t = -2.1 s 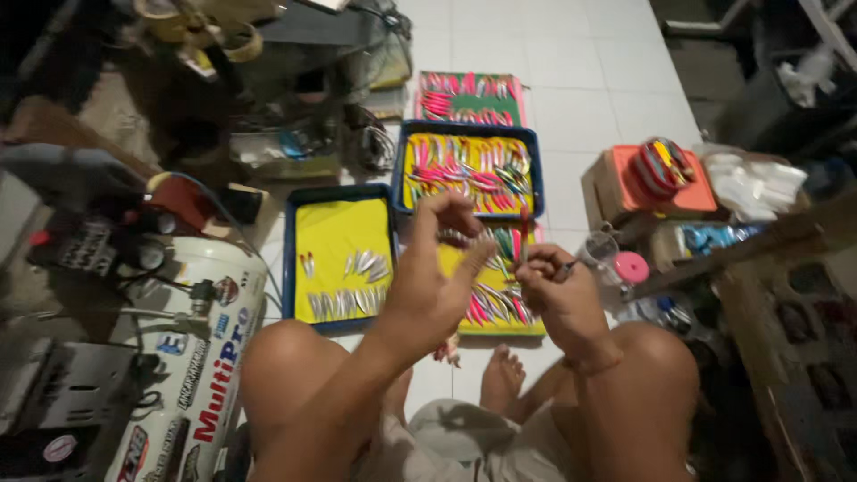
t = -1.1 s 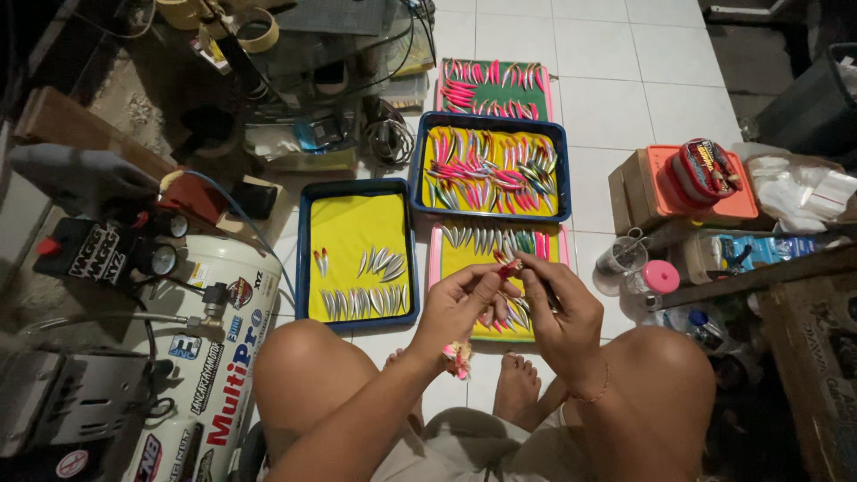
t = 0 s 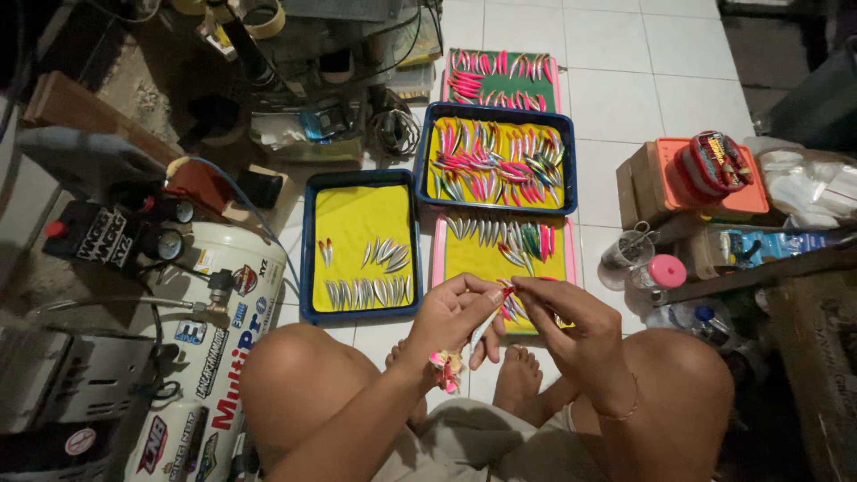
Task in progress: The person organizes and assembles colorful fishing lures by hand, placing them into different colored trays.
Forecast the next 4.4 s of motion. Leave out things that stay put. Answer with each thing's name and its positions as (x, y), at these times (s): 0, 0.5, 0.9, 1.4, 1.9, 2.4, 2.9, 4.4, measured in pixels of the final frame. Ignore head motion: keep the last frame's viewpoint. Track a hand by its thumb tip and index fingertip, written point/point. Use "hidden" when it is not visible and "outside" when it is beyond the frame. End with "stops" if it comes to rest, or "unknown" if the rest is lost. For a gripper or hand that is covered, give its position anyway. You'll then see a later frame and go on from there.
white lure with red head: (491, 312) (487, 305) (500, 281) (499, 280) (504, 278) (497, 278) (469, 264) (472, 261)
thin dark craft knife: (546, 308) (542, 305) (547, 306) (553, 307) (544, 305) (535, 304) stops
wad of pink-stained masking tape: (445, 368) (448, 359) (462, 363) (456, 359) (466, 364) (453, 356) (450, 335) (451, 352)
left hand: (499, 296)/(503, 293) (496, 290)/(498, 288) (504, 290)/(506, 279) (513, 290)/(506, 268) (514, 290)/(509, 272) (506, 284)/(505, 272) (478, 255)/(482, 265) (494, 271)/(497, 262)
right hand: (521, 296)/(511, 283) (521, 291)/(507, 278) (536, 275)/(524, 263) (523, 281)/(516, 256) (522, 279)/(520, 259) (523, 277)/(509, 266) (510, 285)/(501, 272) (508, 292)/(499, 277)

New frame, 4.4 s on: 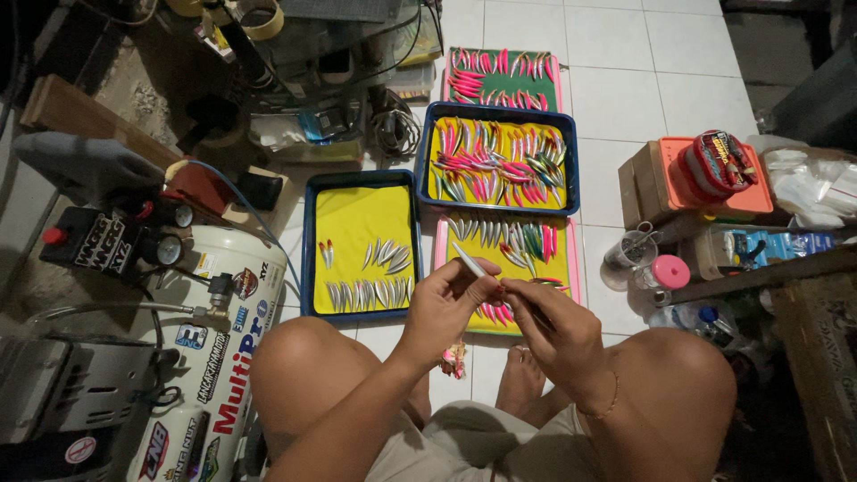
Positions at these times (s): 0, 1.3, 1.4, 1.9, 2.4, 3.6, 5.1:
white lure with red head: (475, 268) (490, 273) (490, 272) (489, 269) (491, 277) (500, 295) (500, 309)
thin dark craft knife: (536, 312) (544, 308) (544, 308) (539, 308) (541, 305) (556, 295) (567, 298)
wad of pink-stained masking tape: (454, 360) (452, 361) (452, 360) (453, 361) (442, 356) (439, 356) (458, 381)
left hand: (497, 277)/(500, 268) (498, 284)/(508, 269) (497, 283)/(507, 269) (497, 284)/(496, 264) (499, 286)/(504, 269) (502, 295)/(513, 291) (517, 315)/(502, 282)
right hand: (512, 299)/(503, 284) (515, 298)/(504, 287) (516, 299)/(503, 287) (502, 305)/(502, 295) (511, 301)/(504, 309) (524, 285)/(518, 286) (539, 290)/(532, 287)

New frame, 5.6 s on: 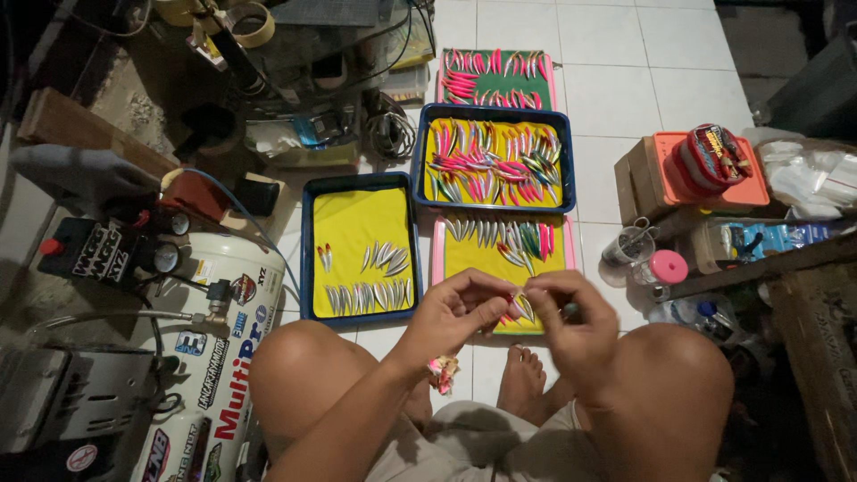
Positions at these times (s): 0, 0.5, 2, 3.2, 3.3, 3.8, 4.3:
white lure with red head: (506, 307) (510, 309) (495, 305) hidden hidden (489, 299) (495, 276)
thin dark craft knife: (568, 311) (582, 283) (562, 295) (553, 309) (558, 303) hidden hidden
wad of pink-stained masking tape: (442, 372) (450, 378) hidden hidden hidden (445, 353) (436, 342)
left hand: (509, 303)/(515, 285) (513, 307)/(517, 294) (497, 306)/(503, 285) (499, 300)/(506, 288) (501, 301)/(508, 289) (488, 270)/(495, 283) (467, 263)/(480, 261)
right hand: (527, 290)/(533, 284) (561, 268)/(551, 279) (525, 283)/(524, 279) (515, 294)/(512, 291) (527, 287)/(519, 291) (454, 360)/(450, 347) (499, 304)/(517, 262)

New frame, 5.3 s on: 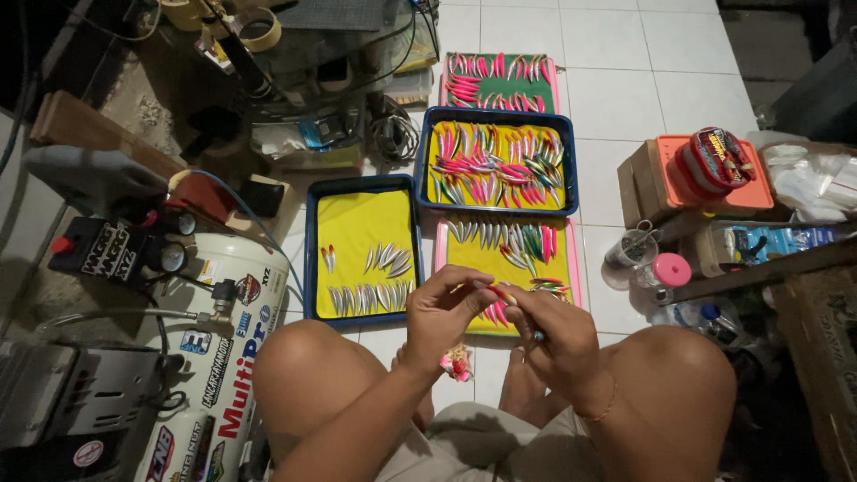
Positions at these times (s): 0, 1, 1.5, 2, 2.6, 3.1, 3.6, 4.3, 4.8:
thin dark craft knife: (538, 333) (536, 343) (532, 349) (545, 337) (546, 345) hidden hidden (548, 329) (530, 315)
wad of pink-stained masking tape: (457, 363) (454, 372) (441, 363) (435, 368) (416, 356) (443, 364) (415, 341) (442, 353) (448, 360)
left hand: (493, 298)/(489, 280) (485, 294)/(488, 280) (442, 270)/(455, 290) (479, 291)/(495, 287) (433, 262)/(445, 301) (479, 288)/(480, 287) (410, 245)/(424, 274) (477, 290)/(479, 287) (488, 280)/(473, 253)
right hand: (509, 317)/(502, 289) (514, 314)/(508, 289) (519, 318)/(509, 293) (513, 321)/(503, 296) (517, 319)/(505, 295) (512, 314)/(506, 293) (527, 310)/(517, 292) (510, 309)/(495, 297) (497, 293)/(490, 291)

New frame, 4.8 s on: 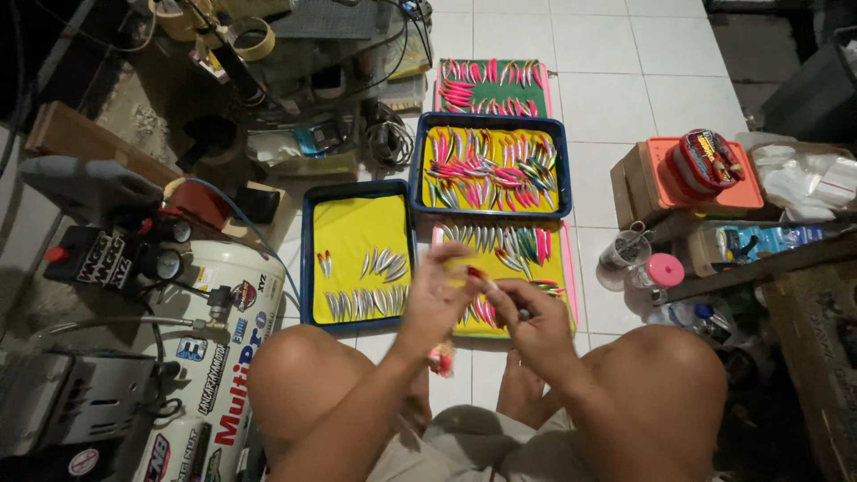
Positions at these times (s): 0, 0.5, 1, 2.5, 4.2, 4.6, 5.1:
white lure with red head: (485, 283) (320, 194) hidden (345, 288) stops
white lure with red head: (512, 260) (512, 260) (512, 260) (508, 251) (545, 247) (536, 253) (458, 269)
blue tray with yellow liner and silver lures: (359, 254) (359, 254) (359, 254) (363, 266) (372, 286) stops
thin dark craft knife: (522, 313) (571, 256) hidden hidden (575, 269) (556, 286) (567, 285)
wad of pink-stained masking tape: (441, 359) (323, 327) hidden hidden hidden hidden (474, 319)
left hand: (479, 279)/(465, 253) (331, 224)/(333, 198) (317, 236)/(324, 239) (369, 305)/(351, 314) unknown
right hand: (490, 292)/(482, 290) (547, 237)/(547, 236) (504, 272)/(516, 254) (504, 261)/(506, 263) (539, 263)/(543, 254) (522, 282)/(528, 267) (478, 321)/(482, 295)

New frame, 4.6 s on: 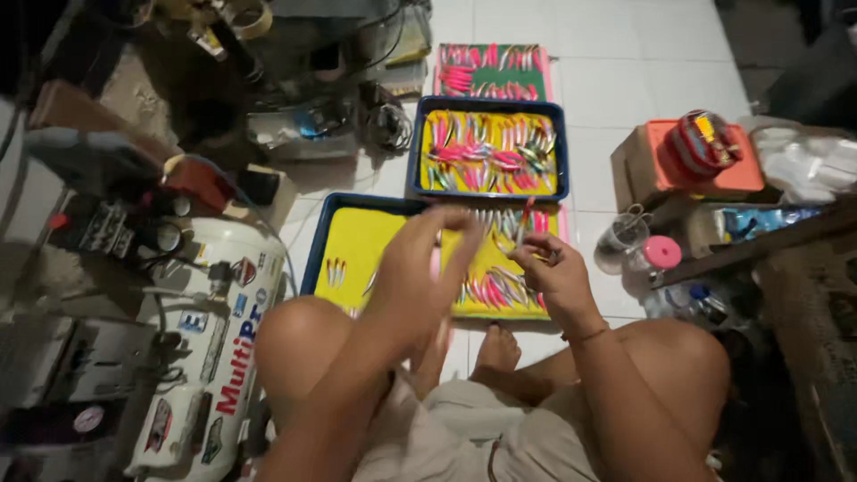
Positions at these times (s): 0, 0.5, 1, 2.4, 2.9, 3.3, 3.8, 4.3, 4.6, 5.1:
white lure with red head: (525, 224) (447, 239) (433, 240) (419, 244) (421, 246) (446, 242) (465, 249) (481, 255) (480, 257) (475, 237)
thin dark craft knife: (544, 256) (554, 253) (565, 249) hidden hidden hidden hidden (490, 327) (450, 345) hidden
wad of pink-stained masking tape: hidden (462, 286) (529, 236) hidden hidden hidden hidden hidden hidden hidden
left hand: (484, 262)/(459, 229) (433, 224)/(452, 230) (414, 231)/(430, 231) (414, 234)/(424, 229) (417, 238)/(423, 232) (450, 245)/(449, 232) (475, 249)/(474, 241) (487, 265)/(482, 256) (478, 265)/(478, 261) (475, 241)/(478, 233)
right hand: (510, 252)/(517, 238) (465, 288)/(470, 263) (540, 234)/(538, 231) (728, 441)/(733, 447) (723, 442)/(718, 446) (740, 332)/(735, 333) (532, 222)/(519, 226) (459, 336)/(456, 291) (409, 361)/(421, 279) (539, 222)/(539, 210)

